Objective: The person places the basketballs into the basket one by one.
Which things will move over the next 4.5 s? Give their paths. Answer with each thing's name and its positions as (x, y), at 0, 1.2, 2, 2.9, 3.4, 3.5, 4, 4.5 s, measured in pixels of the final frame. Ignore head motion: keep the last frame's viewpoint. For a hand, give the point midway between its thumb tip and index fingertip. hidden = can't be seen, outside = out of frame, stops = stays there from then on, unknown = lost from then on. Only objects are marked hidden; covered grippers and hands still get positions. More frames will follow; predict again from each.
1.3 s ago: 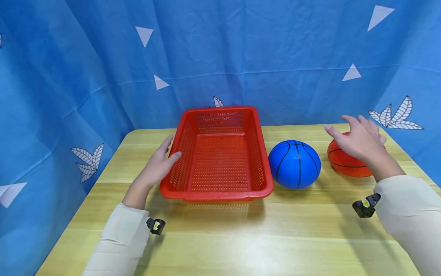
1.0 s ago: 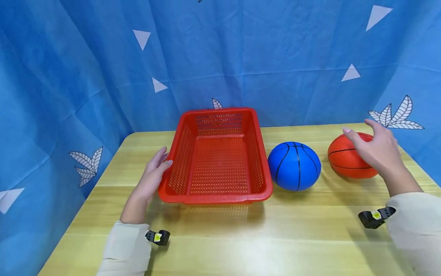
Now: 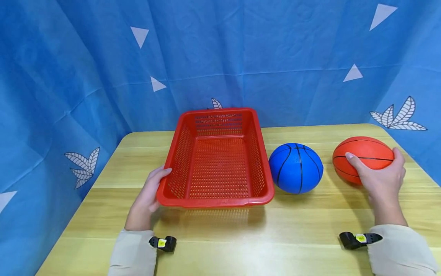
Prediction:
orange basketball: (363, 160) (366, 153) (350, 141) (284, 159) (248, 163) (244, 164) (231, 170) (229, 174)
right hand: (373, 150) (377, 147) (362, 136) (292, 154) (251, 157) (246, 158) (228, 163) (224, 170)

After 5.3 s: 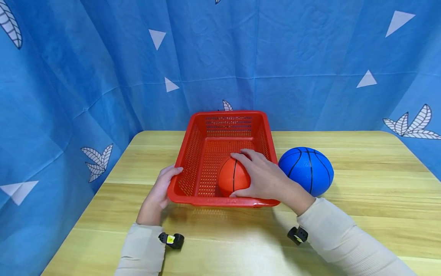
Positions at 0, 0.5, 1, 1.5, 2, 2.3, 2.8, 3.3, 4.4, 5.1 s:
right hand: (232, 173) (233, 171) (243, 157) (279, 141) (297, 149) (300, 157) (301, 162) (299, 164) (301, 164) (304, 161)

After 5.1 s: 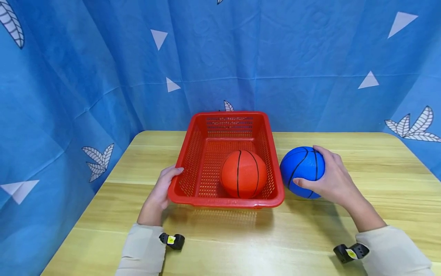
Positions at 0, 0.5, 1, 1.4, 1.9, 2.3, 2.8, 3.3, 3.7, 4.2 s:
blue basketball: (306, 172) (306, 159) (302, 140) (288, 126) (263, 121) (250, 121) (241, 129) (240, 133) (239, 134) (238, 137)
right hand: (305, 162) (306, 148) (304, 129) (289, 116) (263, 114) (249, 119) (240, 128) (238, 132) (236, 135) (235, 137)

